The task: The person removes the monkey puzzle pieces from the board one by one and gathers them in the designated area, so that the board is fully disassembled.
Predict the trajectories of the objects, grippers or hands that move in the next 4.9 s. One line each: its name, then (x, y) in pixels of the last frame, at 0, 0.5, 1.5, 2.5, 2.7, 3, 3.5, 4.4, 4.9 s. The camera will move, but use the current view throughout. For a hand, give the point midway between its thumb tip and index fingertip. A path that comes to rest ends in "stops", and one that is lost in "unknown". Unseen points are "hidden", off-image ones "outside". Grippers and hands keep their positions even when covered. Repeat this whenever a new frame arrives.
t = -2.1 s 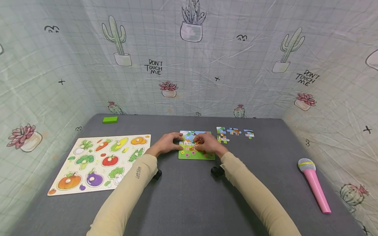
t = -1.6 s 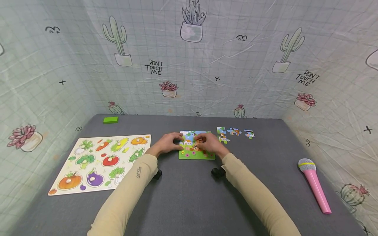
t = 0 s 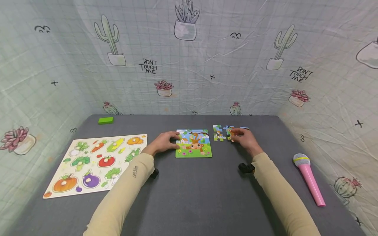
right hand: (230, 135) (232, 138) (231, 139) (205, 138) (203, 139) (202, 140) (201, 143) stops

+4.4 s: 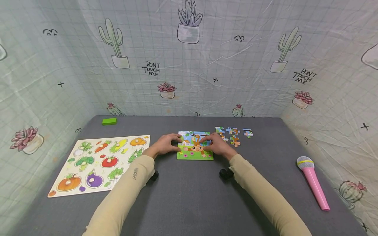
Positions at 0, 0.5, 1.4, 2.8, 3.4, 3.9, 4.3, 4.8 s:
blue and green edge jigsaw piece: (206, 144) (205, 143) (205, 142) (243, 140) (248, 142) stops
right hand: (201, 147) (201, 145) (202, 141) (239, 139) (247, 141) stops

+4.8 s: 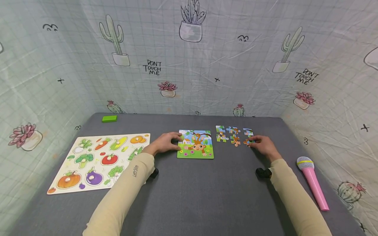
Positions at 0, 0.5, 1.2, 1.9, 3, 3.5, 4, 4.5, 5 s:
right hand: (248, 142) (229, 135) (188, 146) (183, 151) (183, 152) (183, 152) (182, 151) (183, 149) (187, 148)

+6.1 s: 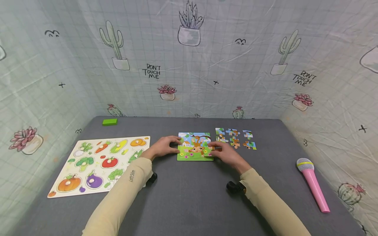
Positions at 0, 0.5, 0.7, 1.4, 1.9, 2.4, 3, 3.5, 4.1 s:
green flowered corner jigsaw piece: (209, 151) (223, 153) (222, 153) stops
right hand: (208, 150) (223, 152) (223, 152) (221, 153) (221, 154) (220, 151) (196, 147) (194, 148) (192, 151)

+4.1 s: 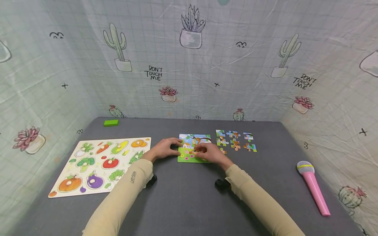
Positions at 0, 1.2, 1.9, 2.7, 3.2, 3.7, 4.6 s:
green monkey-face edge jigsaw piece: (195, 158) (194, 157) (194, 155) (196, 154) (204, 152) (226, 153) (236, 155)
right hand: (193, 153) (192, 156) (194, 151) (194, 151) (202, 150) (222, 151) (234, 154)

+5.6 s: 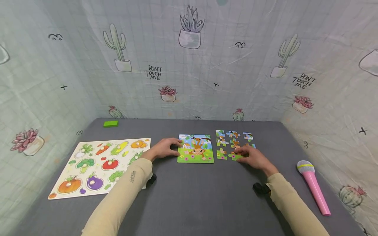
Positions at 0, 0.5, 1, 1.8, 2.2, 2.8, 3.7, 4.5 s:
green grass corner jigsaw piece: (208, 158) (208, 158) (208, 158) (207, 157) (207, 157) (206, 157) (206, 157) (230, 153)
right hand: (235, 156) (222, 152) (206, 154) (204, 158) (203, 158) (203, 160) (203, 159) (226, 154)

